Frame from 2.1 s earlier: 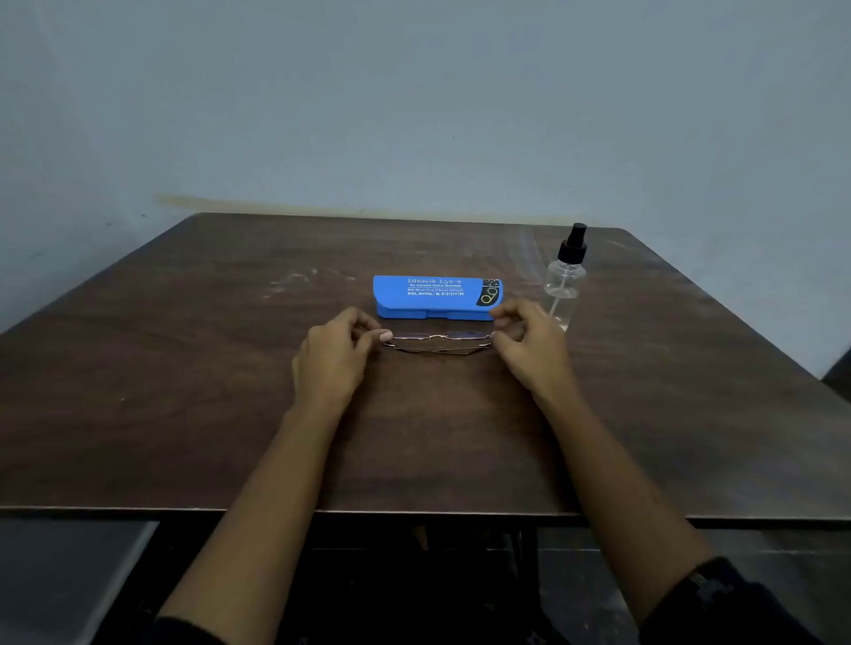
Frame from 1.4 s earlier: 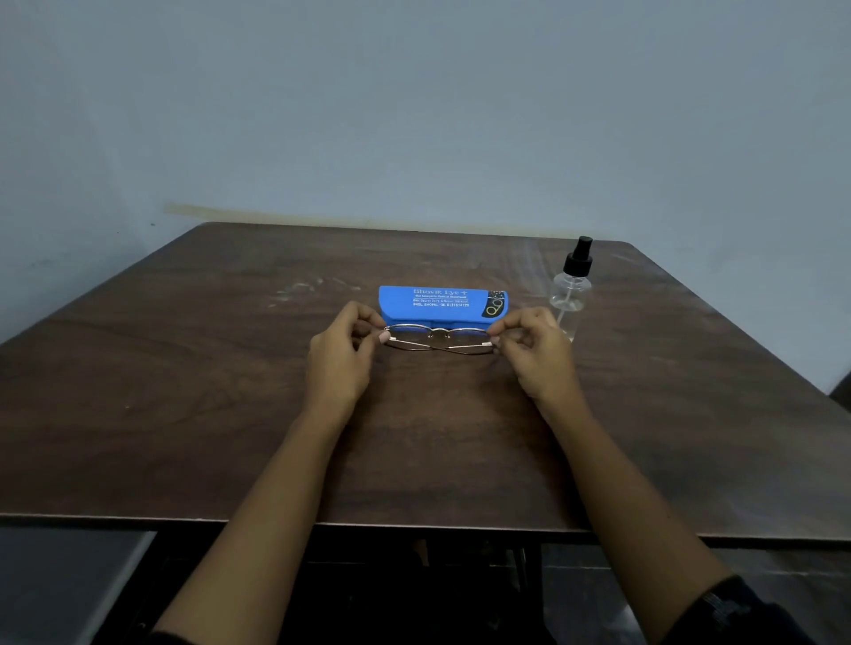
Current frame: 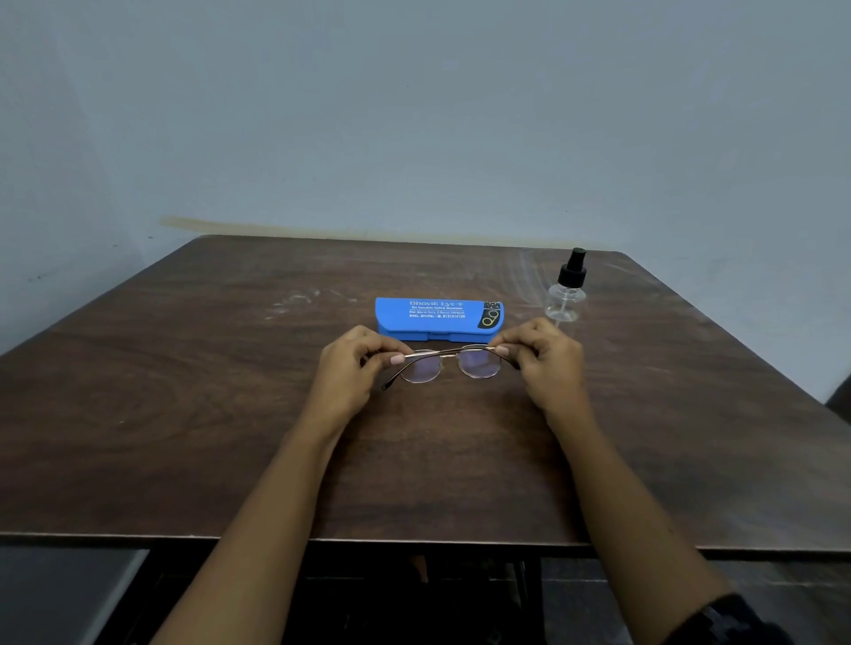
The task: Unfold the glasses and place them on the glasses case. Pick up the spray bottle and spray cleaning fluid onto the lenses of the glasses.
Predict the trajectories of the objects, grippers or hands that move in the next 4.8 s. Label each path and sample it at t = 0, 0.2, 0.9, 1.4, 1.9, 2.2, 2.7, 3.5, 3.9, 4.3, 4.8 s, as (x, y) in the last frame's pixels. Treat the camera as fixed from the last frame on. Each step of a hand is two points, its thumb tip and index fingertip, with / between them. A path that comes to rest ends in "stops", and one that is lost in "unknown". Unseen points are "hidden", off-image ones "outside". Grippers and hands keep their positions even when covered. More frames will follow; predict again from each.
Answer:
metal-framed glasses: (449, 356) (447, 358) (447, 359) (444, 354) (443, 355) (443, 353) (442, 349) (448, 343) (450, 339) (447, 339) (441, 328)
clear spray bottle with black nozzle: (565, 301) (565, 301) (565, 301) (565, 301) (565, 301) (565, 301) (565, 301) (568, 302) (559, 296) (575, 305) (517, 361)
left hand: (398, 352)/(408, 344) (395, 351)/(406, 346) (394, 346)/(399, 342) (379, 334)/(390, 330) (378, 333)/(388, 329) (381, 332)/(389, 327) (385, 336)/(387, 327) (386, 334)/(390, 327) (390, 332)/(394, 326) (388, 332)/(391, 325) (380, 318)/(383, 312)
right hand: (499, 346)/(493, 337) (497, 349)/(489, 339) (496, 353)/(488, 340) (494, 349)/(483, 340) (490, 346)/(487, 344) (498, 341)/(495, 340) (502, 336)/(502, 333) (557, 309)/(585, 275) (523, 305)/(586, 230) (558, 307)/(612, 243) (485, 346)/(507, 270)

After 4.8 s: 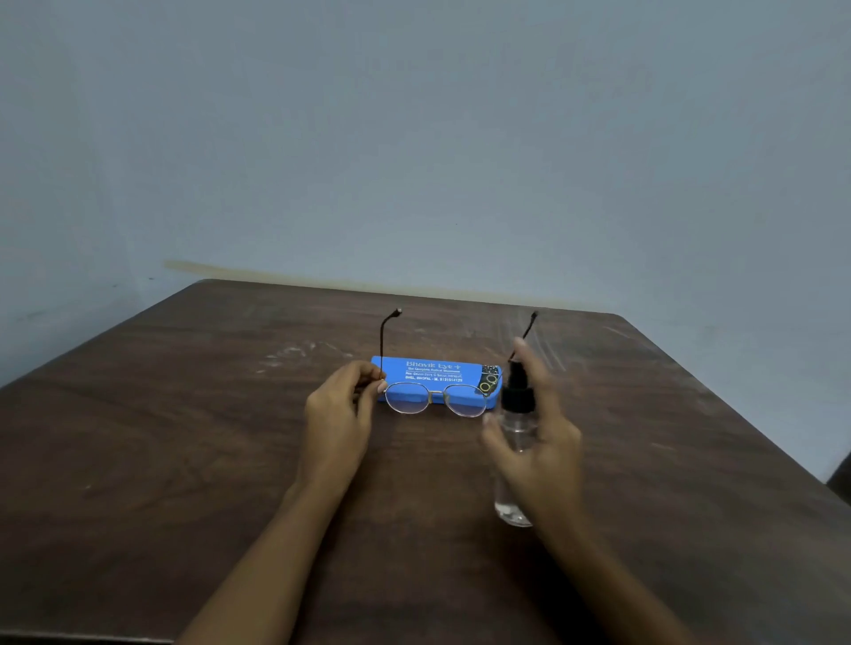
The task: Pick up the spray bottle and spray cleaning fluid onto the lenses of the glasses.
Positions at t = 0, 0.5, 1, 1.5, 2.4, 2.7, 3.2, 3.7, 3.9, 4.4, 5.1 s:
metal-framed glasses: (437, 394) (417, 364) (409, 356) (415, 359) stops
clear spray bottle with black nozzle: (517, 439) (449, 410) (436, 410) (441, 416) (440, 414) (437, 415) (435, 413) (438, 411) (438, 412) (445, 411) (475, 414)
left hand: (376, 381)/(378, 375) (365, 362)/(369, 356) (359, 355)/(363, 348) (363, 356)/(366, 350) (363, 358)/(367, 352) (363, 358)/(367, 353) (362, 358)/(366, 353) (362, 359)/(366, 352) (362, 359)/(366, 352) (361, 356)/(365, 352) (354, 358)/(356, 353)
right hand: (483, 420)/(508, 344) (425, 401)/(419, 343) (414, 400)/(404, 354) (416, 404)/(407, 360) (416, 402)/(411, 357) (414, 404)/(410, 361) (412, 403)/(403, 348) (411, 403)/(402, 341) (413, 401)/(407, 350) (424, 399)/(419, 338) (449, 397)/(449, 348)

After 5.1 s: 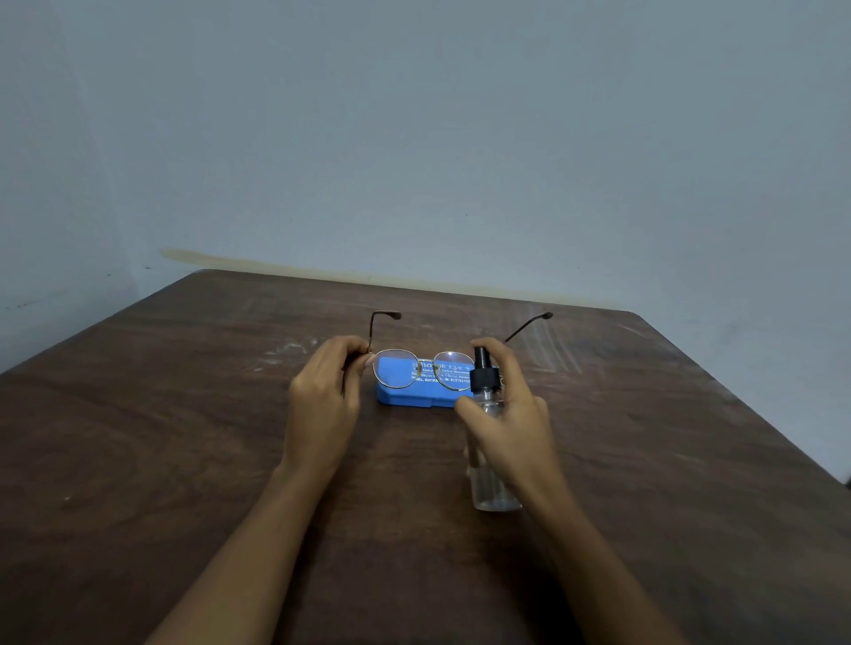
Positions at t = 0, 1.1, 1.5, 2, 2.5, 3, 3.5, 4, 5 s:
metal-framed glasses: (425, 363) (429, 358) (419, 336) (400, 328) (402, 336) (415, 339) (426, 350) (424, 353) (452, 379)
clear spray bottle with black nozzle: (489, 423) (481, 422) (457, 429) (426, 409) (425, 408) (444, 406) (489, 394) (490, 395) (592, 373)
left hand: (358, 358)/(361, 353) (360, 347)/(361, 345) (361, 353)/(363, 353) (352, 366)/(356, 364) (362, 373)/(367, 370) (365, 375)/(370, 371) (367, 382)/(375, 378) (365, 383)/(371, 378) (384, 374)/(383, 346)
right hand: (462, 404)/(462, 351) (451, 402)/(458, 331) (424, 411)/(426, 343) (400, 394)/(392, 343) (398, 396)/(389, 338) (419, 391)/(417, 323) (467, 380)/(466, 319) (465, 384)/(466, 316) (575, 371)/(607, 330)

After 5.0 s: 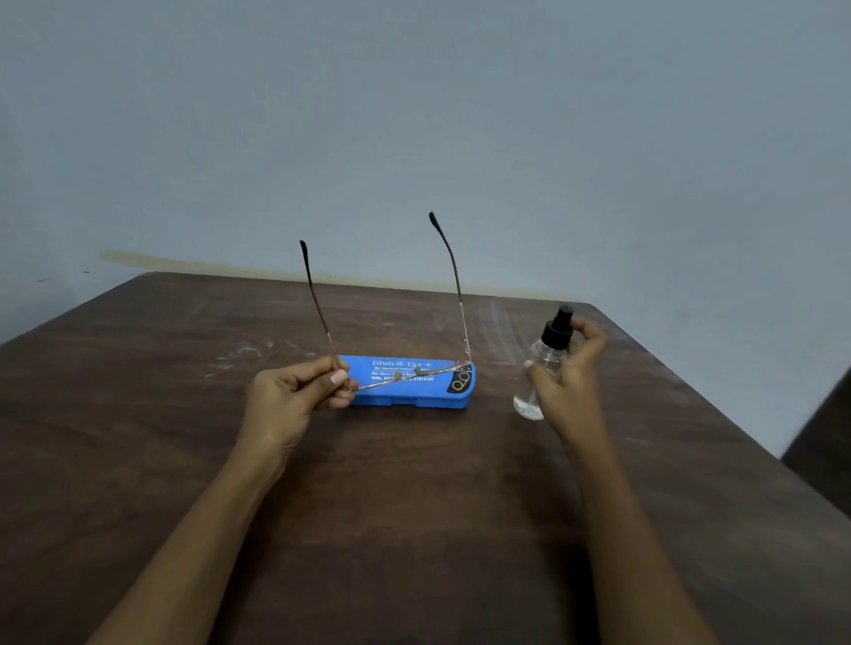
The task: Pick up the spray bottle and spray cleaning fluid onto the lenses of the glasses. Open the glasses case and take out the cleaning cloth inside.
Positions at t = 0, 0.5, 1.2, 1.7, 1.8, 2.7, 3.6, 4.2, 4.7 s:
metal-framed glasses: (410, 375) (415, 394) (410, 393) (406, 394) (404, 393) (400, 403) stops
blue glasses case: (406, 382) (406, 382) (406, 382) (406, 382) (406, 382) (406, 382) (406, 382) (406, 382) (399, 361)
left hand: (339, 374)/(338, 345) (344, 378)/(350, 358) (338, 377)/(343, 354) (336, 388)/(342, 369) (336, 392)/(341, 377) (336, 420)/(341, 399) (316, 411)/(325, 400) (339, 386)/(337, 344) (362, 381)/(344, 330)
right hand: (530, 362)/(558, 320) (541, 369)/(572, 329) (486, 353)/(485, 339) (467, 384)/(462, 374) (466, 388)/(462, 378) (468, 421)/(458, 409) (471, 409)/(464, 409) (458, 403)/(448, 355) (438, 383)/(435, 346)

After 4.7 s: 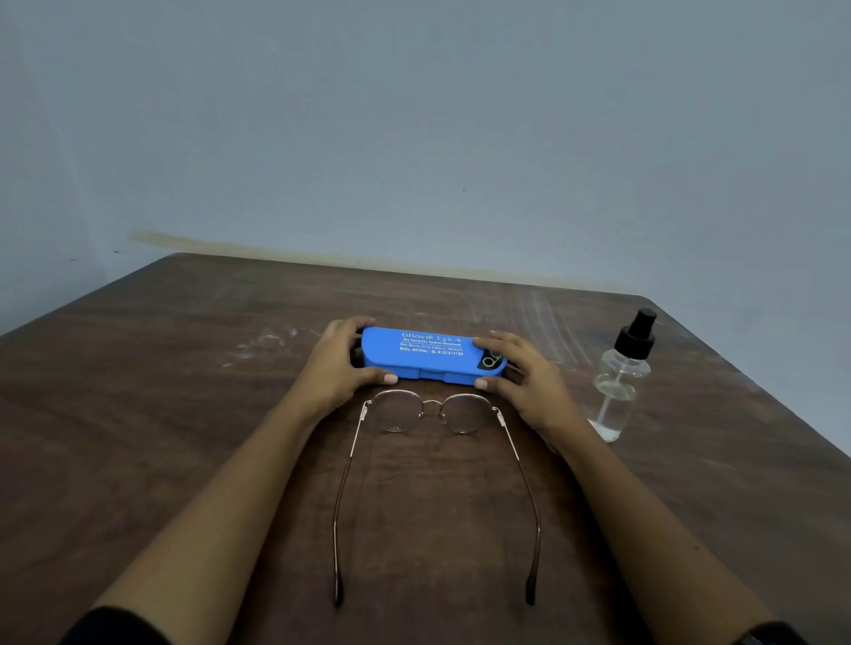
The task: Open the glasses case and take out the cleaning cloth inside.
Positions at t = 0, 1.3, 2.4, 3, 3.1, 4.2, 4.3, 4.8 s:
blue glasses case: (433, 356) (416, 346) (434, 350) stops
left hand: (392, 377)/(374, 320) (396, 352)/(372, 311) (390, 378)/(368, 325) stops
right hand: (478, 382)/(475, 341) (457, 356)/(450, 336) (497, 339)/(482, 311) (511, 311)/(501, 309) (511, 310)/(501, 308) (493, 345)/(492, 348) (490, 350)/(494, 351) (486, 365)/(480, 362)

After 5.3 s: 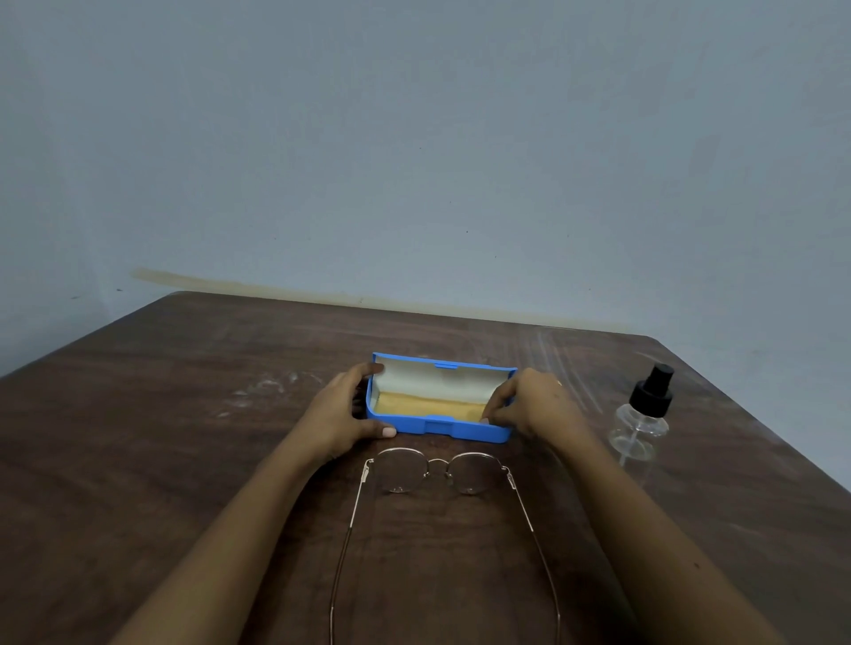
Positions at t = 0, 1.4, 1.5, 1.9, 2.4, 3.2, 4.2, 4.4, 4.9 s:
blue glasses case: (440, 399) (450, 422) stops
yellow cleaning cloth: (433, 408) (480, 388) (486, 386) (478, 371) (456, 367) (443, 364) (439, 384) (436, 386) (451, 398)
left hand: (393, 430)/(380, 360) (372, 372)/(364, 370) (396, 361)/(392, 358) (467, 386)/(458, 356) (420, 364)/(415, 354) (391, 333)/(401, 345) (422, 348)/(422, 349) (423, 346)/(425, 350) (441, 344)/(456, 367)
right hand: (492, 415)/(480, 415) (508, 352)/(492, 346) (515, 344)/(499, 336) (511, 318)/(497, 310) (515, 329)/(498, 326) (492, 349)/(492, 353) (474, 377)/(446, 365) (463, 370)/(452, 366) (449, 369)/(454, 359)

